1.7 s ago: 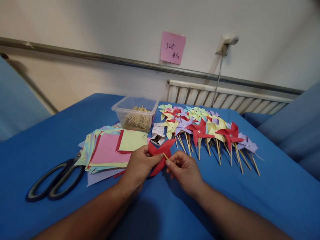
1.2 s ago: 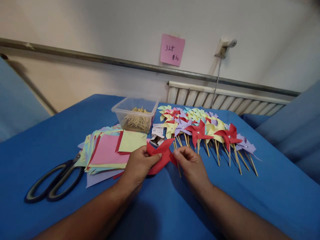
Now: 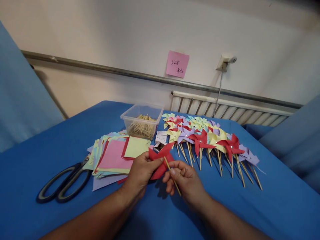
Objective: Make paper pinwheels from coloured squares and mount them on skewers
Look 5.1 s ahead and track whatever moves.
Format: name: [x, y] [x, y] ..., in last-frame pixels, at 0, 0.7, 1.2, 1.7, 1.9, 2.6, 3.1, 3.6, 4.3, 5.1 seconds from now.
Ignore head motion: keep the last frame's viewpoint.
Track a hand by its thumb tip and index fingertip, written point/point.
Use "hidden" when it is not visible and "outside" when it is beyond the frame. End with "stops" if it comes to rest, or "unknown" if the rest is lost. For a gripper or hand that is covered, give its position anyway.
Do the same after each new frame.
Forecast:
red paper pinwheel: [163, 157] [165, 157] [164, 157] [166, 157] [165, 157] [166, 158] [166, 158] [166, 158] [166, 158] [174, 156]
wooden skewer: [173, 176] [172, 177] [171, 178] [172, 177] [172, 176] [172, 177] [173, 177] [174, 177] [174, 177] [181, 176]
left hand: [165, 157]/[161, 158] [168, 159]/[163, 160] [167, 160]/[163, 160] [168, 160]/[164, 162] [169, 160]/[164, 161] [170, 161]/[165, 162] [170, 161]/[165, 161] [170, 161]/[163, 161] [170, 161]/[163, 160] [170, 160]/[167, 152]
right hand: [168, 168]/[168, 168] [169, 166]/[168, 172] [166, 169]/[168, 172] [167, 168]/[170, 171] [167, 169]/[170, 171] [166, 170]/[170, 173] [167, 168]/[170, 173] [168, 168]/[171, 173] [168, 168]/[172, 173] [176, 159]/[175, 165]

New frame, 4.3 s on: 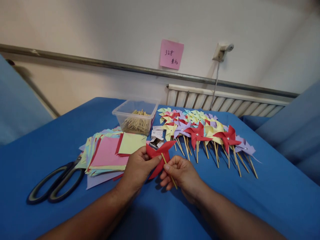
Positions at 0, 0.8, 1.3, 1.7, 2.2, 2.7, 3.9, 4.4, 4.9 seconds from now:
red paper pinwheel: [161, 153] [169, 151] [166, 149] [162, 153] [163, 155] [161, 154] [163, 141] [160, 143] [159, 141]
wooden skewer: [170, 171] [176, 171] [171, 169] [169, 174] [169, 176] [171, 177] [166, 156] [164, 158] [163, 156]
left hand: [165, 156]/[158, 156] [164, 155]/[161, 148] [161, 150]/[159, 146] [164, 154]/[164, 156] [164, 154]/[164, 157] [164, 154]/[167, 156] [153, 145]/[148, 145] [158, 148]/[158, 146] [165, 150]/[161, 155]
right hand: [162, 163]/[168, 168] [170, 154]/[171, 160] [167, 156]/[165, 165] [163, 160]/[161, 172] [162, 163]/[160, 171] [163, 161]/[163, 169] [164, 158]/[165, 164] [162, 160]/[163, 166] [165, 158]/[161, 163]

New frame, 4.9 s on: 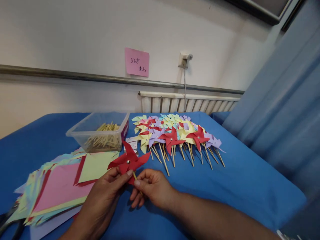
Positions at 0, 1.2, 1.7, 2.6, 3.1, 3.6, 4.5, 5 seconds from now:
red paper pinwheel: [129, 161] [220, 135] [219, 139] [216, 141] [220, 138] [214, 143] [209, 147] [209, 147]
wooden skewer: [135, 177] [224, 147] [223, 150] [221, 153] [227, 150] [219, 155] [219, 161] [219, 161]
right hand: [134, 181]/[135, 184] [224, 151]/[222, 155] [223, 154]/[221, 158] [220, 156]/[220, 159] [227, 154]/[224, 157] [219, 158]/[219, 160] [223, 156]/[225, 164] [141, 175]/[146, 180]

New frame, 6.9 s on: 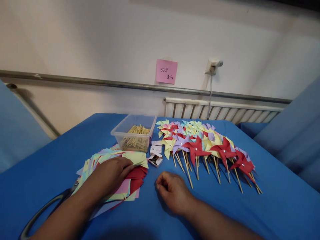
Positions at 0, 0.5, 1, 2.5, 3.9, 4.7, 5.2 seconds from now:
yellow slit paper square: [133, 159] [129, 159] hidden [173, 171] [164, 169] [166, 167] [166, 170]
left hand: [135, 165]/[131, 175] [125, 164]/[118, 175] unknown
right hand: [160, 187]/[157, 187] [160, 188]/[156, 188] [160, 188]/[156, 189] [180, 167]/[174, 164] [178, 189]/[163, 175] [174, 177]/[174, 174] [171, 178]/[175, 182]

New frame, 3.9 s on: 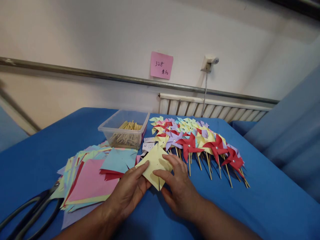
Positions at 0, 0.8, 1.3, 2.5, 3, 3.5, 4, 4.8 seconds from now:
left hand: [152, 161]/[157, 154] [151, 162]/[158, 155] [155, 163]/[162, 162] [164, 175]/[164, 168] [162, 171]/[164, 168] [164, 175]/[164, 168] [162, 172]/[163, 173] [158, 171]/[158, 171]
right hand: [169, 187]/[154, 174] [166, 175]/[166, 172] [163, 176]/[167, 180] [162, 177]/[167, 183] [162, 177]/[167, 184] [162, 177]/[166, 183] [162, 176]/[168, 183] [169, 170]/[169, 172]

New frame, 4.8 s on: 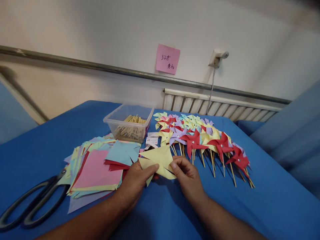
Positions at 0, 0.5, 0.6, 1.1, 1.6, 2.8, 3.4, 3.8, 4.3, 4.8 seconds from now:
yellow slit paper square: [158, 163] [167, 178] [166, 174] [168, 169] [165, 168] [163, 169] [162, 173] [161, 174] [164, 174] [165, 173]
right hand: [172, 164]/[172, 167] [166, 174]/[168, 174] [166, 172]/[167, 170] [170, 165]/[168, 161] [172, 164]/[167, 160] [166, 175]/[167, 178] [167, 173]/[168, 177] [167, 173]/[169, 176] [170, 169]/[171, 167] [168, 171]/[172, 167]

